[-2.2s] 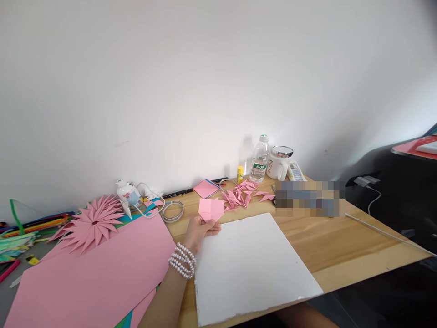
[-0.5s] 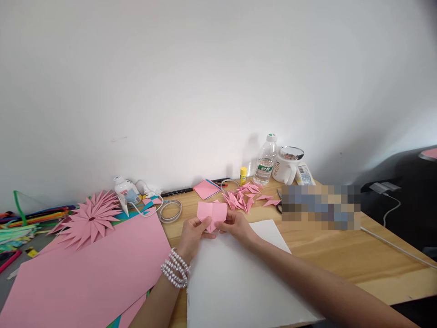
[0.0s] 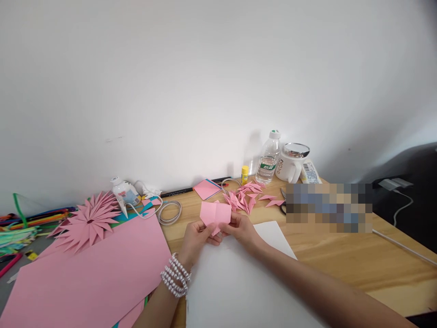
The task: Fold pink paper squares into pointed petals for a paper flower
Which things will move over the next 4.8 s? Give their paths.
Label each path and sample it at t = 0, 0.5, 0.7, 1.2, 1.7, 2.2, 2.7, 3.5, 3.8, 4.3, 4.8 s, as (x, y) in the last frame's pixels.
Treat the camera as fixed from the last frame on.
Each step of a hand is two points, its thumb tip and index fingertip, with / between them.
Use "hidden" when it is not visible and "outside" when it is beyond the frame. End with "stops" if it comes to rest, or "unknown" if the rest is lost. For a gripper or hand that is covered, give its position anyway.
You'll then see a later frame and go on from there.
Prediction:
left hand: (218, 224)/(219, 230) (218, 226)/(212, 239) (217, 225)/(211, 236) (207, 217)/(206, 218) (204, 215)/(207, 215) (212, 220)/(213, 222) (216, 222)/(220, 220) (218, 223)/(222, 225) (220, 226)/(225, 227) (225, 233)/(225, 230) (223, 232)/(224, 229)
right hand: (219, 226)/(217, 221) (222, 222)/(221, 217) (223, 219)/(226, 218) (220, 229)/(219, 222) (217, 237)/(210, 229) (215, 238)/(222, 226) (219, 228)/(225, 205) stops

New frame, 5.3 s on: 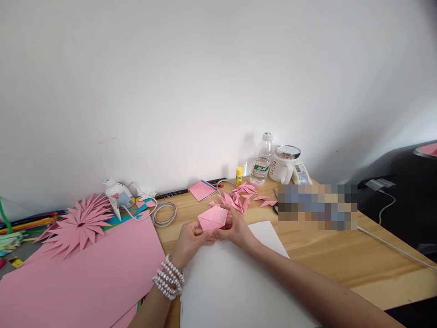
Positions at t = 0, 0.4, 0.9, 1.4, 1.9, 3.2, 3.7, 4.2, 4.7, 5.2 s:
small pink paper square: (213, 219) (211, 220) (213, 220) (212, 219) (211, 220) (209, 222) (209, 226) (205, 229) stops
left hand: (216, 232)/(216, 227) (212, 230)/(217, 229) (214, 232)/(217, 229) (213, 229)/(219, 229) (215, 232)/(217, 228) (204, 222)/(202, 234) (206, 221)/(211, 221) stops
right hand: (214, 233)/(219, 208) (214, 235)/(216, 207) (215, 233)/(215, 208) (215, 233)/(216, 211) (216, 231)/(216, 208) (217, 223)/(218, 218) (214, 229)/(212, 223) (216, 230)/(208, 229) (210, 248)/(208, 234) (210, 239)/(215, 238)

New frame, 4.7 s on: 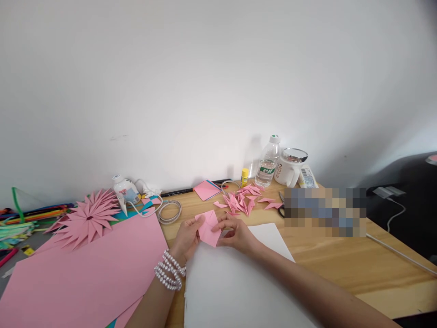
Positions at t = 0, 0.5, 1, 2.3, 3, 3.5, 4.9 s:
small pink paper square: (209, 228) (210, 225) (211, 224) (215, 218) stops
left hand: (208, 216)/(214, 220) (210, 217)/(216, 222) (213, 220)/(220, 222) (216, 222)/(221, 227) (221, 233)/(222, 232) (221, 229)/(218, 231) (220, 227)/(222, 227)
right hand: (215, 246)/(213, 232) (215, 237)/(220, 236) (217, 232)/(220, 233) (220, 223)/(216, 223) (219, 229)/(218, 222) (219, 228)/(219, 222) (220, 229)/(223, 209)

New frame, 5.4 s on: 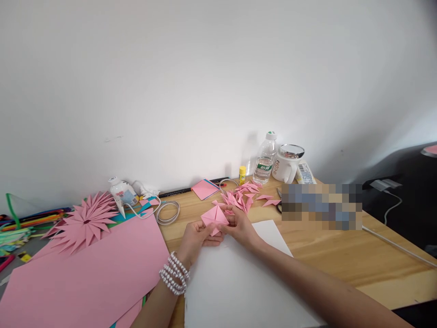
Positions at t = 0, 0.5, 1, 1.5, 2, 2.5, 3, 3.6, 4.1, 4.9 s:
left hand: (216, 224)/(221, 228) (217, 225)/(221, 226) (221, 229)/(223, 230) (219, 227)/(221, 227) (215, 224)/(212, 231) stops
right hand: (218, 227)/(220, 208) (217, 227)/(219, 223) (217, 229)/(221, 221) (217, 230)/(221, 221) (217, 232)/(219, 219) (220, 222)/(215, 218) (217, 234)/(215, 216) (215, 238)/(214, 220) (214, 241)/(215, 223) (218, 224)/(224, 230)

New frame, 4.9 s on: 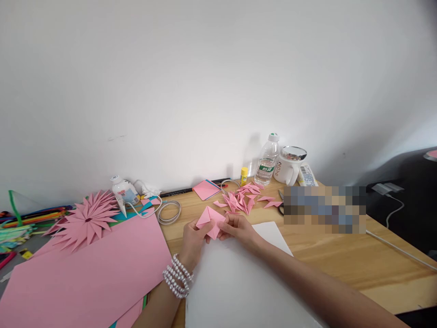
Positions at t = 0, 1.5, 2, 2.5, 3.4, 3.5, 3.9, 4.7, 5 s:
left hand: (215, 222)/(212, 230) (216, 223)/(217, 228) (214, 221)/(217, 225) (211, 219)/(215, 220) (212, 220)/(216, 222) (213, 220)/(217, 224) (215, 222)/(217, 226) (218, 225)/(222, 221) (218, 224)/(219, 222)
right hand: (220, 225)/(226, 230) (220, 223)/(220, 216) (223, 227)/(216, 221) (218, 235)/(214, 225) (215, 243)/(215, 228) (216, 237)/(215, 228) (215, 237)/(217, 231) (219, 225)/(220, 224) (218, 226)/(219, 224)

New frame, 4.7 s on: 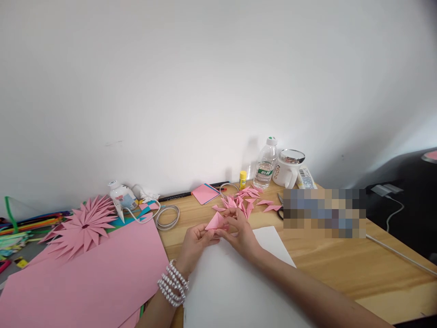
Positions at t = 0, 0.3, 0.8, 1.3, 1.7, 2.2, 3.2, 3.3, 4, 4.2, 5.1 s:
left hand: (217, 231)/(221, 227) (217, 230)/(218, 228) (215, 230)/(218, 231) (212, 226)/(215, 231) (214, 229)/(216, 232) (213, 230)/(216, 232) (215, 231)/(215, 234) (215, 231)/(216, 236) (217, 230)/(216, 236) (215, 229)/(214, 235) (215, 228)/(212, 234)
right hand: (218, 231)/(220, 230) (217, 232)/(218, 229) (217, 232)/(219, 230) (218, 233)/(218, 228) (218, 233)/(218, 229) (218, 233)/(218, 228) (218, 234)/(218, 229) (219, 234)/(218, 228) (218, 234)/(221, 219) (218, 235)/(221, 214) (221, 237)/(218, 221)

